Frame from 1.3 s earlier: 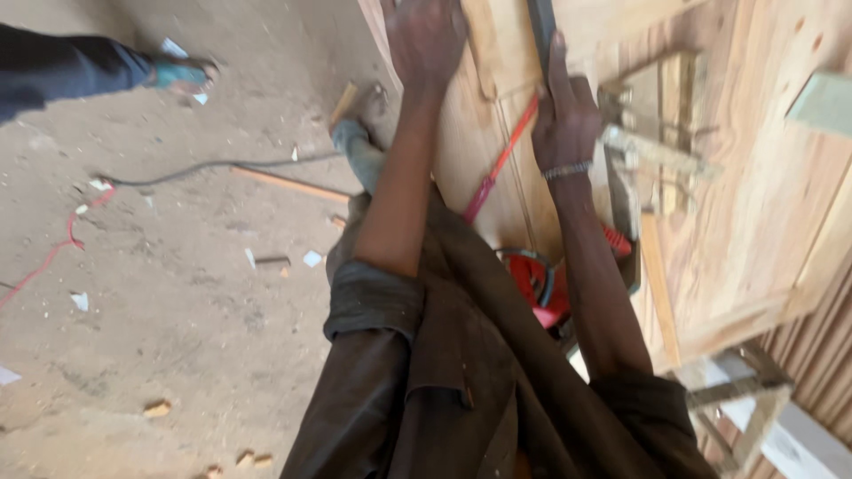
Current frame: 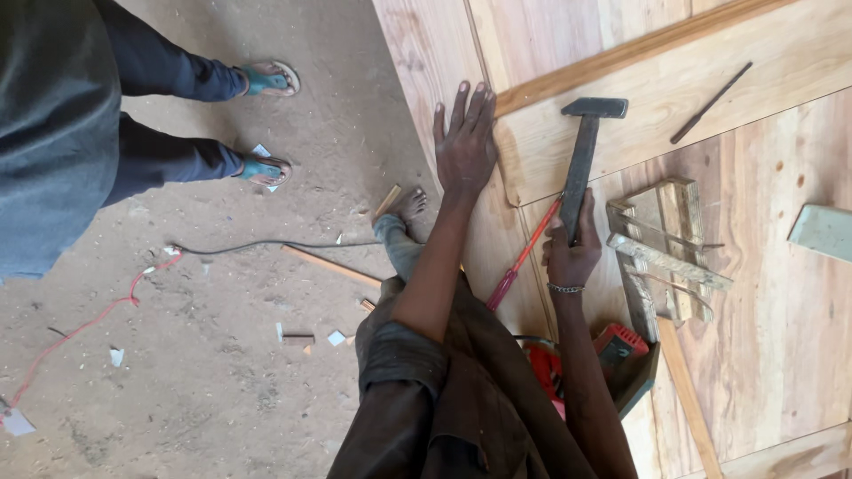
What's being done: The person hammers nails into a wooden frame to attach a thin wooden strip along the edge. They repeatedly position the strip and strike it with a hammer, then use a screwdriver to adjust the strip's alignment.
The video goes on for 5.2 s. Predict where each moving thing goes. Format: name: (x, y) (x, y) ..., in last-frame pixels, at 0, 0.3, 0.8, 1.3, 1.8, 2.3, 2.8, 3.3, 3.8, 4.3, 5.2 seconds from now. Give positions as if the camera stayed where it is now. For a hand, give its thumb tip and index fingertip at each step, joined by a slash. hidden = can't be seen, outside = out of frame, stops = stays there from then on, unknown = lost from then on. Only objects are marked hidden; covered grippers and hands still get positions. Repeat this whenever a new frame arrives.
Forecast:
dark metal hammer: (582, 157) (582, 156) (571, 119) (567, 129) (557, 127) (542, 180) (522, 174) (527, 178) (509, 198) (492, 186) (454, 190)
left hand: (485, 124)/(493, 88) (483, 126)/(490, 90) (481, 126)/(490, 88) (487, 127)/(487, 95) (490, 124)/(492, 93) (475, 137)/(480, 98) (425, 161)/(437, 153) (473, 121)/(492, 98) (466, 135)/(491, 123) (463, 112)/(482, 121) (429, 100)/(445, 111)
right hand: (556, 220)/(590, 188) (563, 218)/(592, 189) (577, 201)/(587, 163) (578, 196)/(585, 159) (571, 198)/(579, 160) (503, 222)/(532, 199) (481, 210)/(517, 196) (487, 215)/(524, 201) (471, 221)/(508, 228) (443, 183)/(460, 195) (419, 182)/(408, 205)

